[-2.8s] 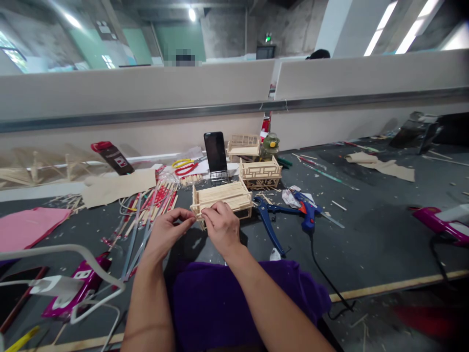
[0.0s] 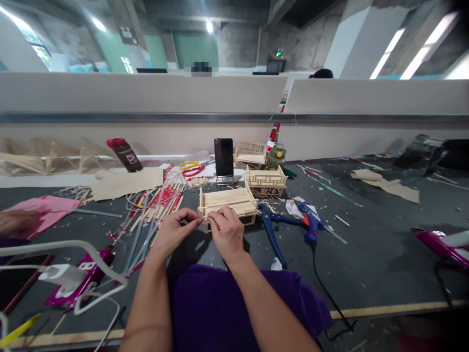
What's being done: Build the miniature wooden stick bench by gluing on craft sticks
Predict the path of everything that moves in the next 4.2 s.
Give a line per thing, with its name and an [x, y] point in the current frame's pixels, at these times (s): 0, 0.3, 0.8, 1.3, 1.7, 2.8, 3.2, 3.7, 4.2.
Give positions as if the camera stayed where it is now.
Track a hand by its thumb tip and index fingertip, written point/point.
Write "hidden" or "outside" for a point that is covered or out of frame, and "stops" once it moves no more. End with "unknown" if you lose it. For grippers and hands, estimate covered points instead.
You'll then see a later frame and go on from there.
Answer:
blue hot glue gun: [311, 222] [311, 222] [311, 222] [311, 215] [318, 210] [271, 211] stops
small wooden stick piece: [204, 219] [205, 219] [230, 230] [254, 240] [270, 228] [224, 204] stops
left hand: [203, 220]/[199, 221] [203, 222]/[203, 217] [226, 226]/[228, 229] [255, 241]/[256, 245] [271, 231]/[273, 231] [222, 210]/[225, 201] stops
right hand: [211, 217]/[207, 218] [213, 218]/[209, 220] [297, 219]/[296, 223] [307, 220]/[309, 227] [305, 213]/[312, 216] [265, 226]/[258, 224] stops

